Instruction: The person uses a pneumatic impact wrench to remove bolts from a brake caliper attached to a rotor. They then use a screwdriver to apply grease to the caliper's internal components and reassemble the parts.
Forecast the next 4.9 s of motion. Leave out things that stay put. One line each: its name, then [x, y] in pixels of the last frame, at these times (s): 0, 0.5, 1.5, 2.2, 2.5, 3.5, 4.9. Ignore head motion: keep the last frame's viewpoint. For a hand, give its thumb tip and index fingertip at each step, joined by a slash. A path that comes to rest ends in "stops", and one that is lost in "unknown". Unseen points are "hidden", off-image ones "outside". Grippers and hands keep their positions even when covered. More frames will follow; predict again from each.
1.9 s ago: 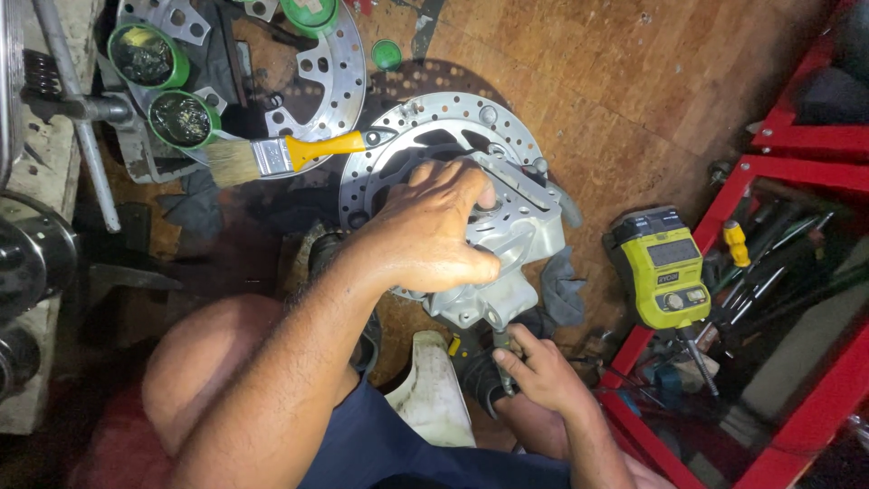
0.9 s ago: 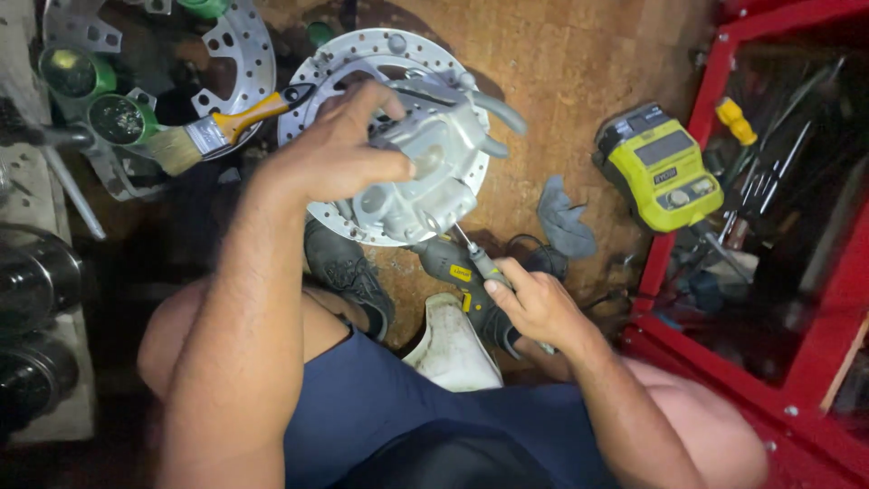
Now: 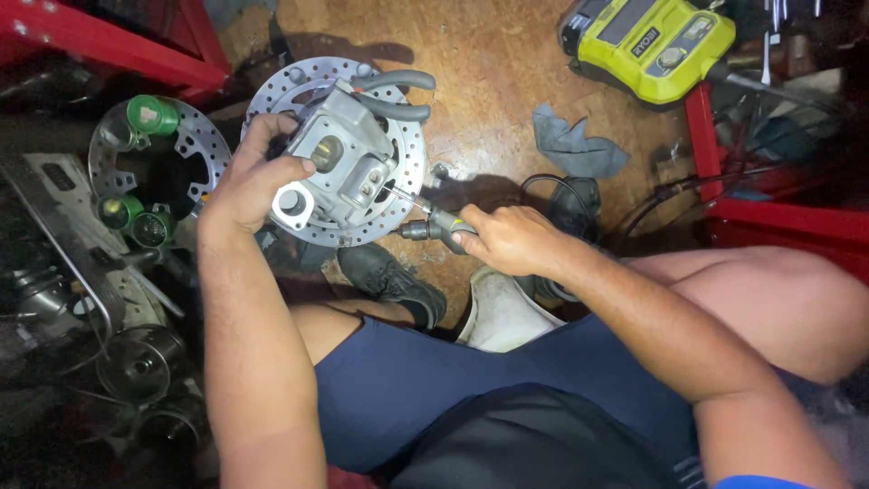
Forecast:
left hand: [313, 171]/[295, 133] [312, 173]/[294, 134] [311, 169]/[297, 134] [296, 170]/[289, 145] [297, 171]/[290, 145] [310, 177]/[296, 140] [312, 177]/[294, 140]

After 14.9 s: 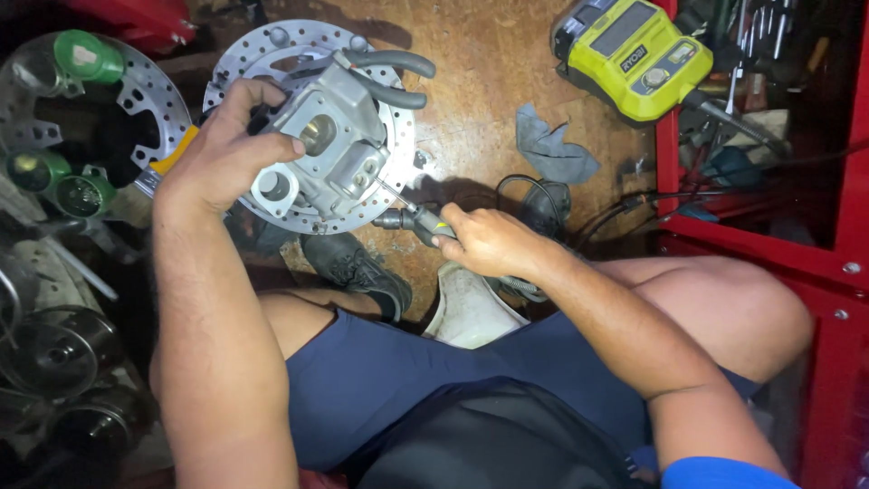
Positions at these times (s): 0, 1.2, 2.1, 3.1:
silver aluminium cylinder head: [329, 139] [327, 138] [298, 122] [284, 101]
grey rotary tool handpiece: [434, 223] [434, 222] [460, 233] [492, 238]
right hand: [437, 243]/[455, 230] [439, 243]/[456, 229] [450, 241]/[469, 232] [479, 245]/[500, 235]

